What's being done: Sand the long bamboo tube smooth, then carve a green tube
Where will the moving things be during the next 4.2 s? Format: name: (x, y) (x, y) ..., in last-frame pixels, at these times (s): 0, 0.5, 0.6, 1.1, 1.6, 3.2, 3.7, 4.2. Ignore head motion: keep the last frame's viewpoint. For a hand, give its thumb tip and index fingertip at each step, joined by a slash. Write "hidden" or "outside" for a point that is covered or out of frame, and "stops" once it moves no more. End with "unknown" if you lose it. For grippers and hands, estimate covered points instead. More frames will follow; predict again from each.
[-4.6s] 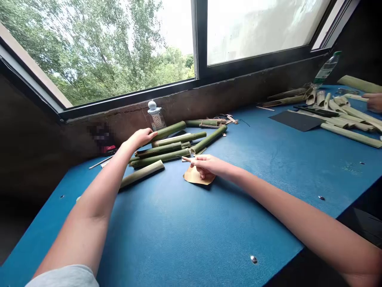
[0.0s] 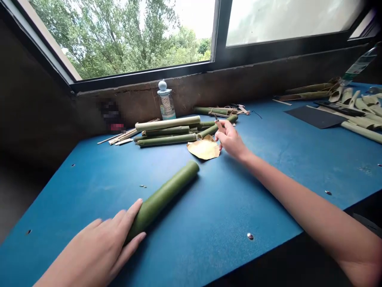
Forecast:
thick green bamboo tube: (156, 204) (154, 222) (167, 221) (168, 212) (157, 214) (156, 215) hidden hidden
small carving knife: (220, 126) (177, 160) (175, 161) (179, 162) (158, 173) (147, 173) stops
left hand: (139, 228)/(141, 202) (148, 242)/(156, 207) (162, 247)/(173, 219) (193, 252)/(186, 240) (166, 266)/(179, 246) (166, 249)/(179, 241) unknown
right hand: (217, 134)/(215, 125) (177, 164)/(178, 163) (174, 167)/(175, 165) (180, 165)/(184, 168) (157, 173)/(160, 176) (147, 172)/(155, 176) stops

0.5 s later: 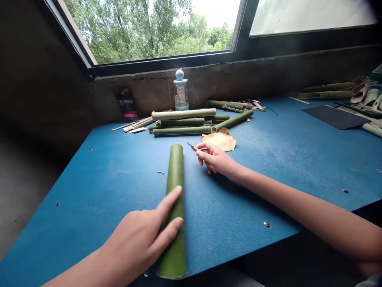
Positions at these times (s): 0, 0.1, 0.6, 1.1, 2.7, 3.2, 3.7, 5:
thick green bamboo tube: (175, 203) (188, 203) (187, 196) (174, 198) (172, 199) hidden hidden (174, 199)
small carving knife: (195, 148) (194, 149) (197, 150) (175, 159) (165, 159) (165, 160) (164, 159) (162, 158)
left hand: (174, 218)/(179, 189) (188, 223)/(197, 200) (218, 230)/(207, 220) (192, 240)/(202, 224) (188, 227)/(199, 221) unknown
right hand: (196, 152)/(196, 151) (193, 154)/(193, 153) (198, 153)/(201, 156) (175, 159)/(176, 163) (165, 158)/(172, 162) (165, 161)/(175, 164) (164, 160)/(173, 163) (161, 159)/(171, 161)

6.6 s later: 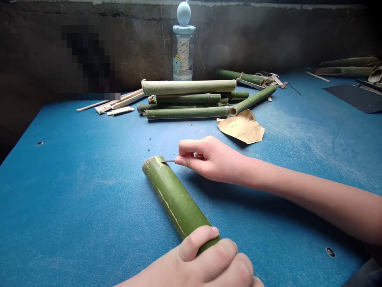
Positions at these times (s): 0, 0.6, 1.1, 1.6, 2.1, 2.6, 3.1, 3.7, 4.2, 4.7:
small carving knife: (175, 161) (172, 148) (174, 159) (171, 155) (176, 161) (169, 153) (173, 163) (169, 147) (170, 160) (167, 159)
left hand: (250, 286)/(253, 280) (253, 286)/(257, 281) (248, 282)/(255, 278) outside/(255, 280) (247, 285)/(255, 282) outside/(255, 282) outside/(256, 282) outside/(255, 284) outside/(255, 282) outside/(258, 283)
right hand: (176, 161)/(191, 164) (173, 151)/(185, 155) (176, 160)/(190, 163) (172, 158)/(186, 160) (178, 163)/(191, 166) (170, 156)/(182, 160) (175, 165)/(190, 169) (172, 149)/(181, 153) (170, 161)/(183, 166) (168, 161)/(179, 166)

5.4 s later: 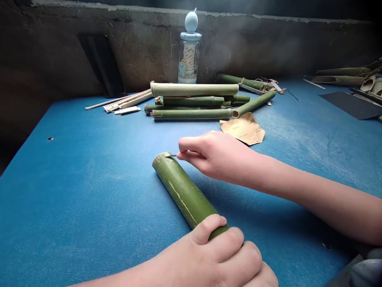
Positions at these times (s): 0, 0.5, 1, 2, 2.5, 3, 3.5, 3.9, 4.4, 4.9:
small carving knife: (177, 155) (184, 138) (180, 155) (180, 164) (178, 165) (173, 160) (174, 153) (176, 166) (173, 161) (177, 164)
left hand: (255, 282)/(261, 269) outside/(262, 273) (256, 280)/(258, 267) (246, 277)/(249, 271) outside/(259, 279) outside/(261, 281) (249, 273)/(253, 273) (249, 273)/(256, 274) (249, 276)/(255, 275) (250, 272)/(256, 272)
right hand: (179, 156)/(190, 161) (181, 144)/(186, 148) (182, 155)/(187, 160) (184, 165)/(189, 170) (181, 166)/(191, 172) (177, 163)/(186, 170) (176, 156)/(186, 161) (181, 166)/(194, 174) (180, 164)/(187, 169) (181, 163)/(194, 171)

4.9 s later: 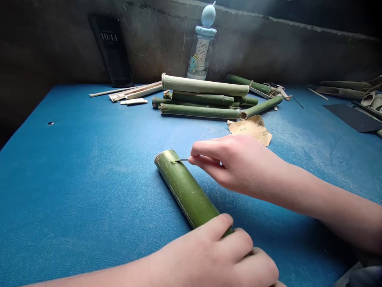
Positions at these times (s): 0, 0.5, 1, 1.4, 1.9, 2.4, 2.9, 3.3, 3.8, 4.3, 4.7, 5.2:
small carving knife: (188, 159) (188, 164) (183, 153) (188, 161) (183, 157) (184, 157) (181, 154) (189, 159) (189, 160) (187, 159) (184, 158) (189, 161)
left hand: (260, 275)/(263, 274) (259, 278)/(255, 267) (258, 274)/(258, 270) (258, 271)/(256, 265) (257, 270)/(257, 269) (255, 268)/(257, 268) (257, 269)/(258, 267) (250, 265)/(253, 262) (260, 272)/(262, 271) (262, 275)/(262, 274) (260, 270)/(257, 267) (257, 271)/(256, 268)
right hand: (193, 159)/(205, 168) (196, 165)/(204, 174) (190, 156)/(194, 165) (193, 160)/(205, 170) (191, 160)/(198, 167) (188, 157)/(197, 163) (186, 154)/(193, 159) (192, 159)/(203, 166) (193, 162)/(203, 170) (192, 162)/(202, 171) (189, 160)/(191, 166) (194, 161)/(207, 169)

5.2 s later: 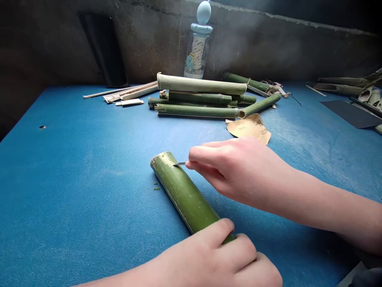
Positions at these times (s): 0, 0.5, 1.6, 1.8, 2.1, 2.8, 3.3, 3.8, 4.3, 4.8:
small carving knife: (186, 163) (181, 158) (184, 159) (186, 158) (183, 159) (181, 157) (182, 159) (176, 150) (185, 160) (183, 158)
left hand: (259, 277)/(258, 273) (263, 278)/(264, 275) (259, 276)/(259, 273) (259, 277)/(261, 275) (262, 277)/(265, 277) (258, 278)/(263, 276) (259, 278)/(262, 275) (261, 277)/(259, 271) (254, 277)/(254, 266) (262, 280)/(265, 278)
right hand: (191, 164)/(205, 171) (183, 160)/(194, 166) (193, 159)/(192, 164) (192, 159)/(192, 166) (188, 159)/(188, 163) (190, 157)/(190, 164) (193, 159)/(189, 166) (186, 148)/(183, 151) (196, 162)/(192, 168) (190, 159)/(191, 166)

